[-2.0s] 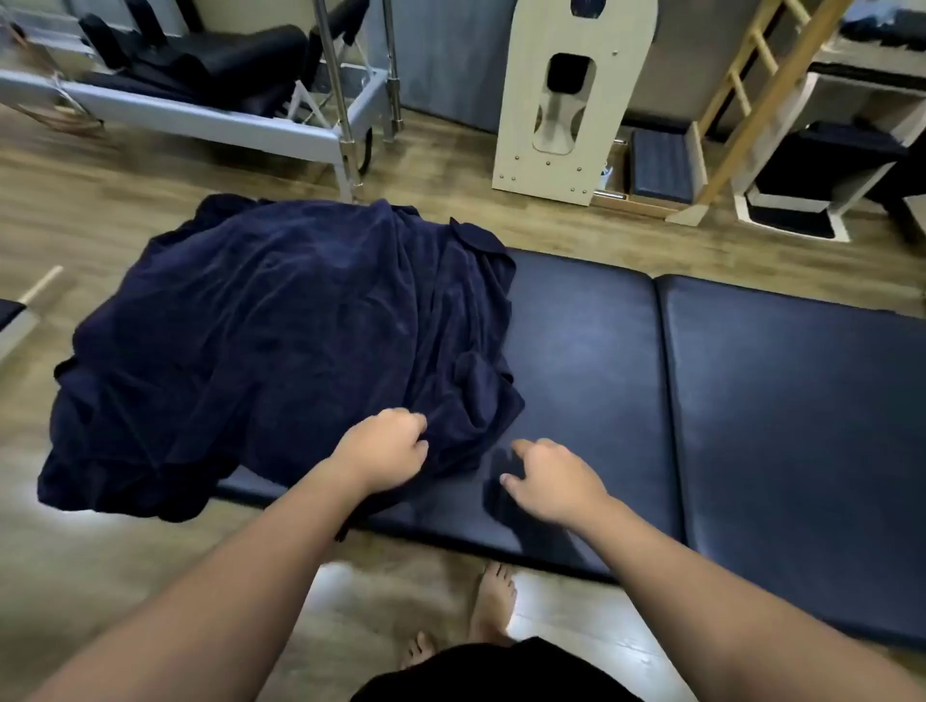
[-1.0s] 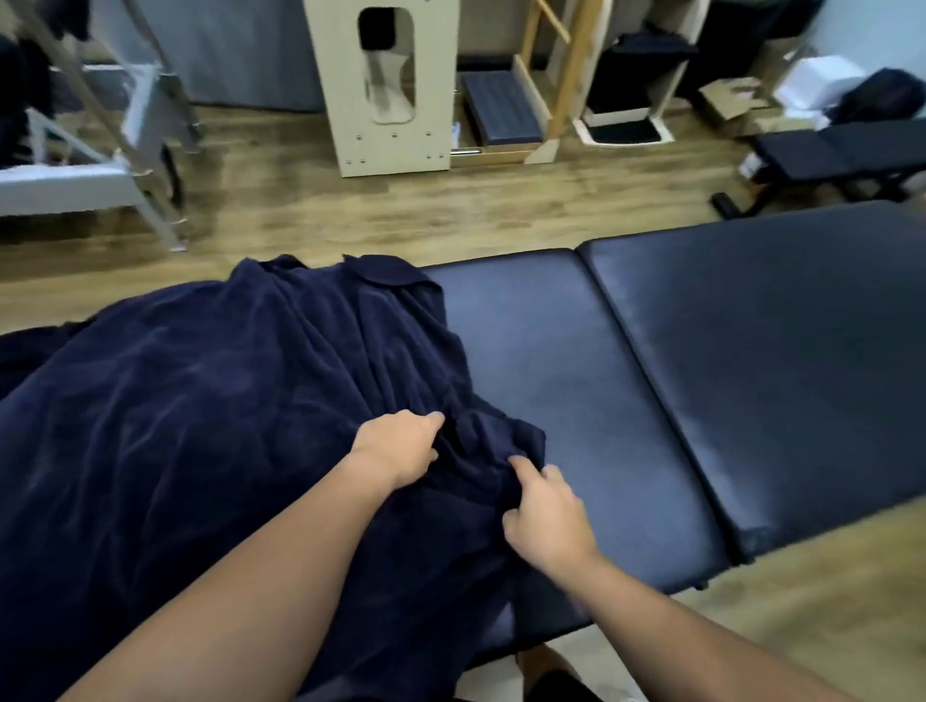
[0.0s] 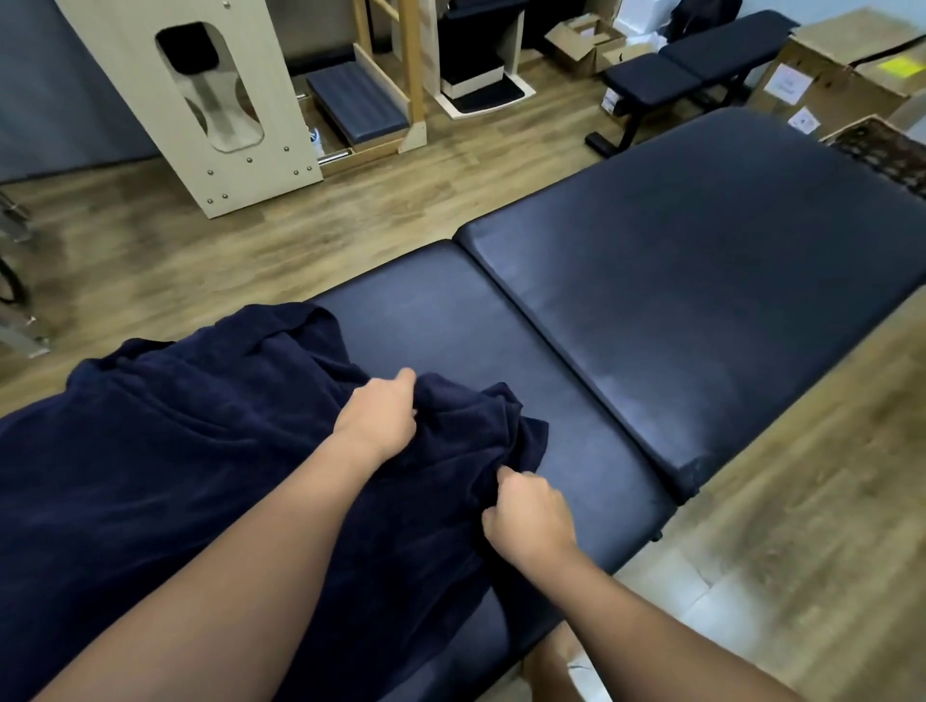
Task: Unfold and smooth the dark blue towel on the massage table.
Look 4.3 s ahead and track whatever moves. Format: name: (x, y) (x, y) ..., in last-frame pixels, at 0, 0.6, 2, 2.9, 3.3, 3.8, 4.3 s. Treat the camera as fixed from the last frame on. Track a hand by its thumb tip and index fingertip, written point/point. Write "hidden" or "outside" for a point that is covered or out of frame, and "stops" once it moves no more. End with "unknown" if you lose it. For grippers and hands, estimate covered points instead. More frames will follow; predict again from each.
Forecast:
dark blue towel with white logo: (246, 485) (468, 421) (640, 295) (924, 164) (874, 182) (845, 199) (863, 158)
left hand: (409, 400)/(403, 397) (562, 315)/(586, 311) (638, 244)/(638, 241) (849, 159)/(864, 134) (839, 173)/(820, 177) (772, 177)/(761, 177) (815, 140)/(805, 120)
right hand: (504, 506)/(506, 501) (698, 426)/(709, 448) (794, 321)/(773, 315) outside outside (910, 226)/(888, 204) (914, 206)/(900, 189)

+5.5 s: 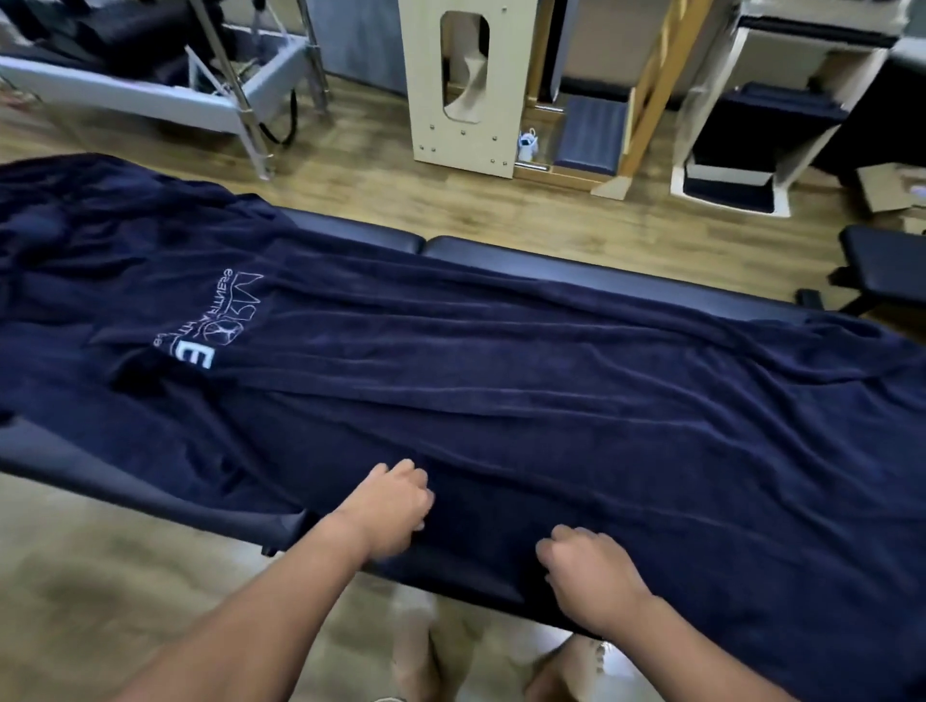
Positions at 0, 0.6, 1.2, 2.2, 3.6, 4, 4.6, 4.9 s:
dark blue towel with white logo: (470, 391) (464, 412) (519, 386) (557, 369) (653, 371) (647, 373) (683, 379) (700, 387)
left hand: (419, 514)/(414, 507) (427, 460)/(417, 463) (504, 294)/(503, 281) (586, 378)/(593, 314) (619, 258)/(632, 256) (723, 334)/(716, 295) (727, 373)/(762, 311) (776, 396)/(802, 331)
right hand: (561, 572)/(554, 572) (535, 527)/(541, 511) (587, 332)/(594, 322) (606, 321)/(606, 302) (753, 277)/(759, 285) (769, 297)/(749, 291) (896, 305)/(899, 298) (888, 323)/(881, 321)

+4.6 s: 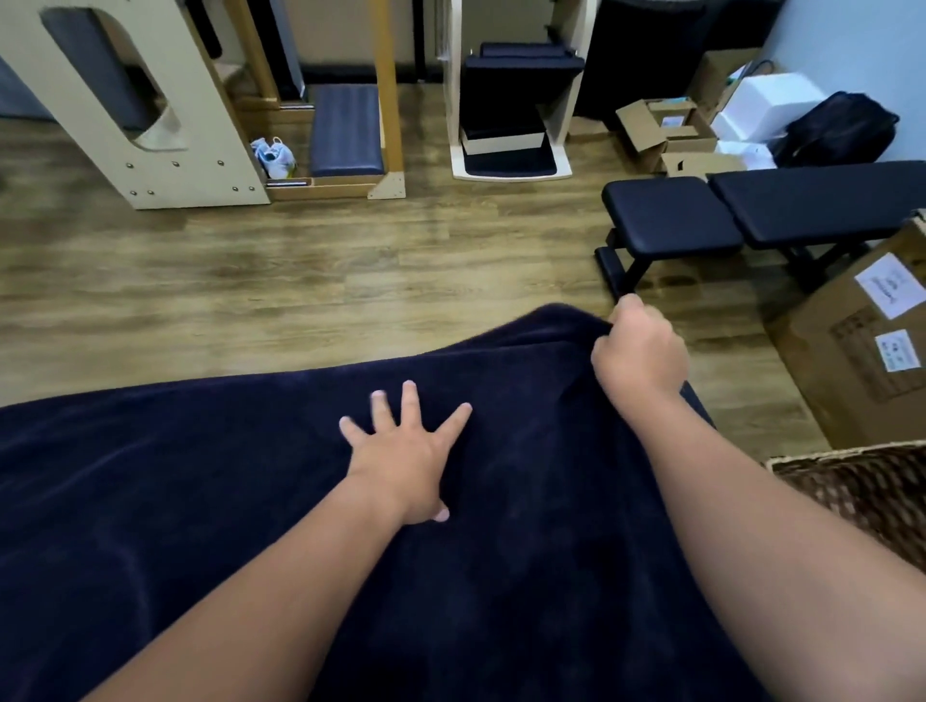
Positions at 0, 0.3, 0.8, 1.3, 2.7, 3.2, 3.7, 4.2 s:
dark blue towel with white logo: (376, 550) (412, 542) (428, 535) (448, 593) (460, 687) outside outside outside
left hand: (442, 506)/(467, 395) (512, 515)/(525, 403) (509, 513)/(524, 403) (510, 514)/(527, 414) outside outside outside outside
right hand: (615, 339)/(617, 327) (618, 357)/(614, 350) (631, 342)/(634, 323) (700, 603)/(725, 568) outside outside outside outside

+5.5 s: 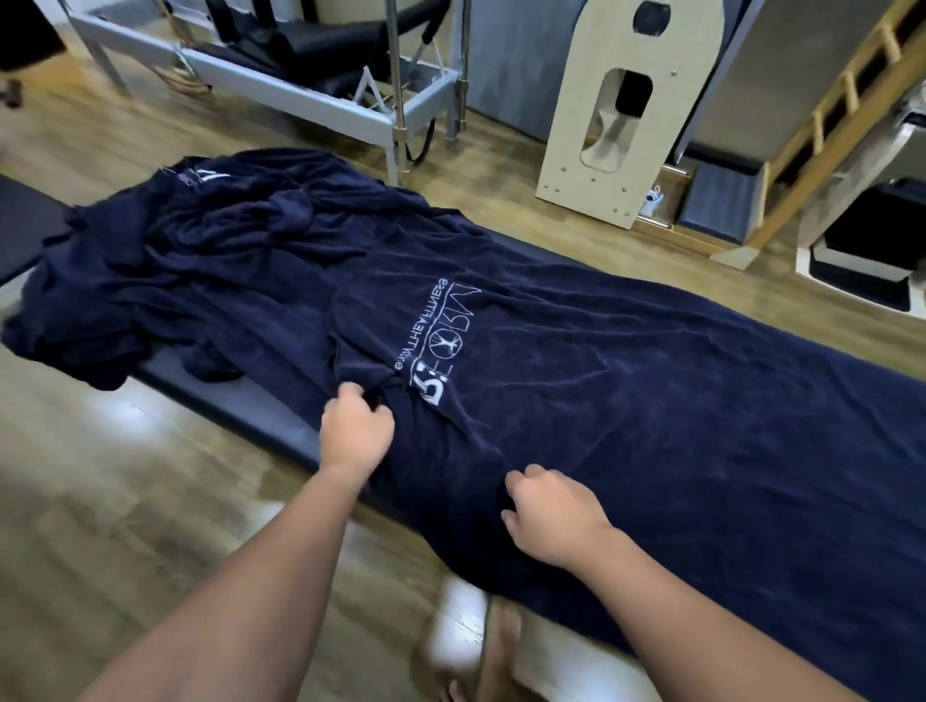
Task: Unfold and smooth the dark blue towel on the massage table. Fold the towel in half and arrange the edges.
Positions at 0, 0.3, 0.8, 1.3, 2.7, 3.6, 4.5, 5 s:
dark blue towel with white logo: (637, 434) (609, 403) (556, 379) (574, 363) (570, 327) (501, 338) (510, 346) (554, 354)
left hand: (379, 409)/(365, 399) (374, 361)/(362, 373) (258, 363)/(220, 357) (404, 327)/(401, 315) (414, 219)/(414, 216) (413, 208)/(422, 193) (391, 267)/(416, 257) (466, 258)/(496, 231)
right hand: (505, 505)/(517, 494) (453, 449)/(459, 431) (419, 413)/(420, 375) (449, 338)/(458, 323) (510, 276)/(512, 272) (287, 349)/(312, 326) (287, 421)/(313, 399) (445, 481)/(450, 470)

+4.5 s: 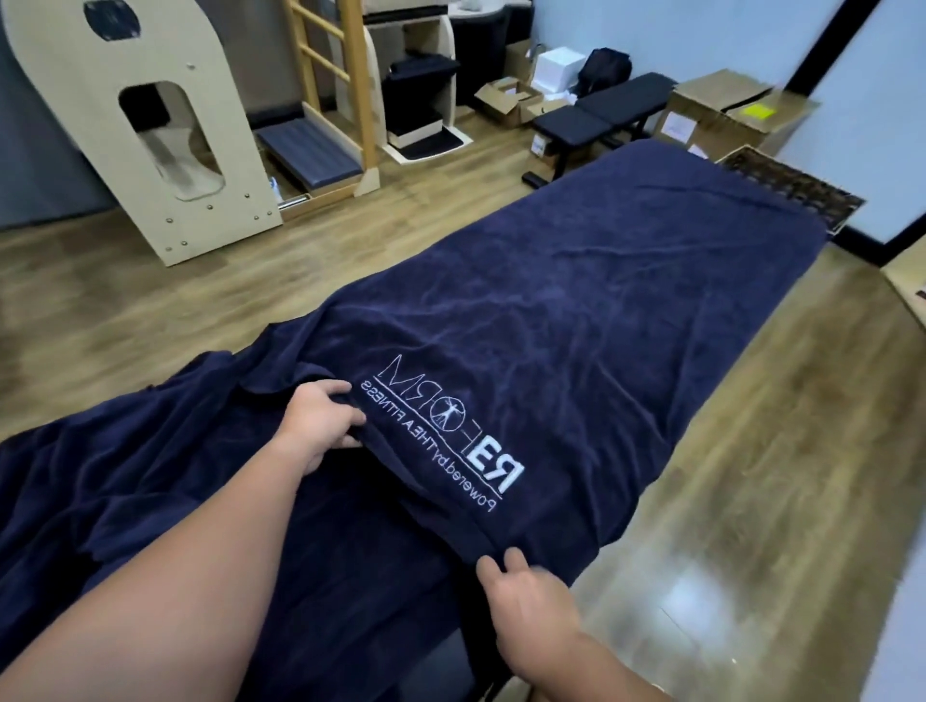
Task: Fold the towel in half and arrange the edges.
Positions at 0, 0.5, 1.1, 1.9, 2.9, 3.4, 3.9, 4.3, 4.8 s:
dark blue towel with white logo: (564, 340) (596, 311) (676, 282) (713, 227) (742, 191) (700, 207) (706, 213) (729, 212) (745, 209)
left hand: (359, 420)/(352, 389) (421, 334)/(396, 295) (571, 237)/(530, 186) (674, 160)/(645, 115) (737, 126)/(716, 86) (721, 198)/(708, 187) (701, 231)/(684, 216) (699, 297)/(681, 276) (727, 316)/(737, 324)
right hand: (516, 612)/(493, 573) (661, 444)/(642, 440) (777, 348)/(739, 311) (834, 241)/(801, 223) (851, 206)/(821, 192) (812, 223)/(795, 213) (769, 236)/(748, 213) (761, 272)/(727, 236) (767, 313)/(728, 288)

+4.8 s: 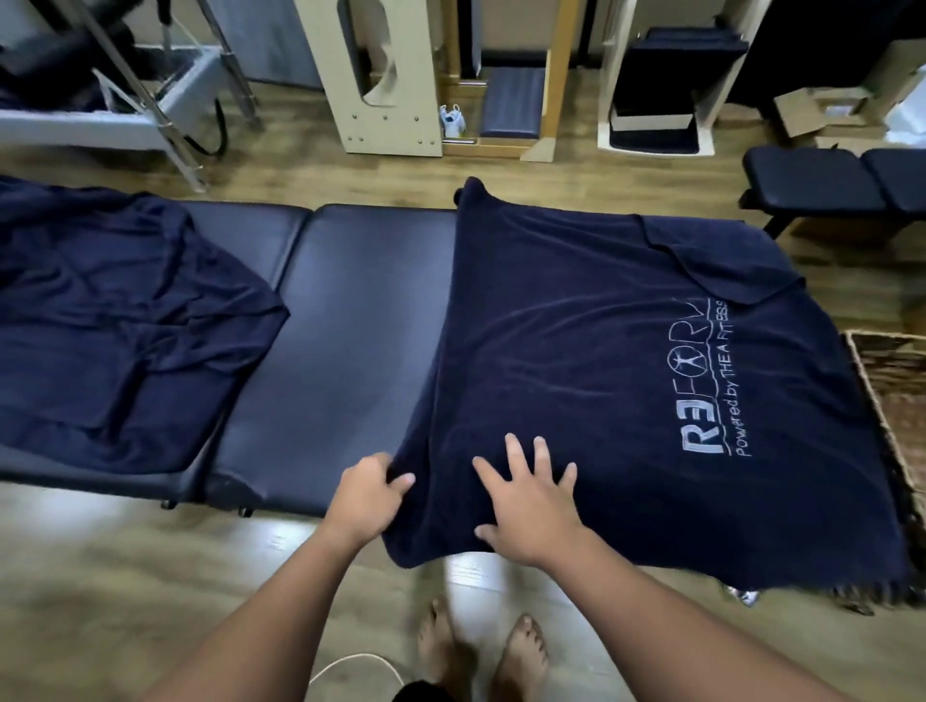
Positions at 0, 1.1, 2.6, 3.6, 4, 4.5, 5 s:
dark blue towel with white logo: (629, 384) (585, 395) (561, 391) (587, 373) (581, 372) (578, 364) (574, 349)
left hand: (406, 471)/(396, 488) (378, 588)/(390, 552) (363, 485)/(356, 489) (401, 397)/(399, 400) (378, 363)/(378, 378) (403, 353)/(400, 357) (396, 309)/(396, 306)
right hand: (479, 525)/(478, 453) (454, 530)/(467, 450) (426, 515)/(448, 456) (457, 464)/(466, 385) (454, 464)/(463, 381) (445, 415)/(468, 372) (458, 357)/(474, 346)

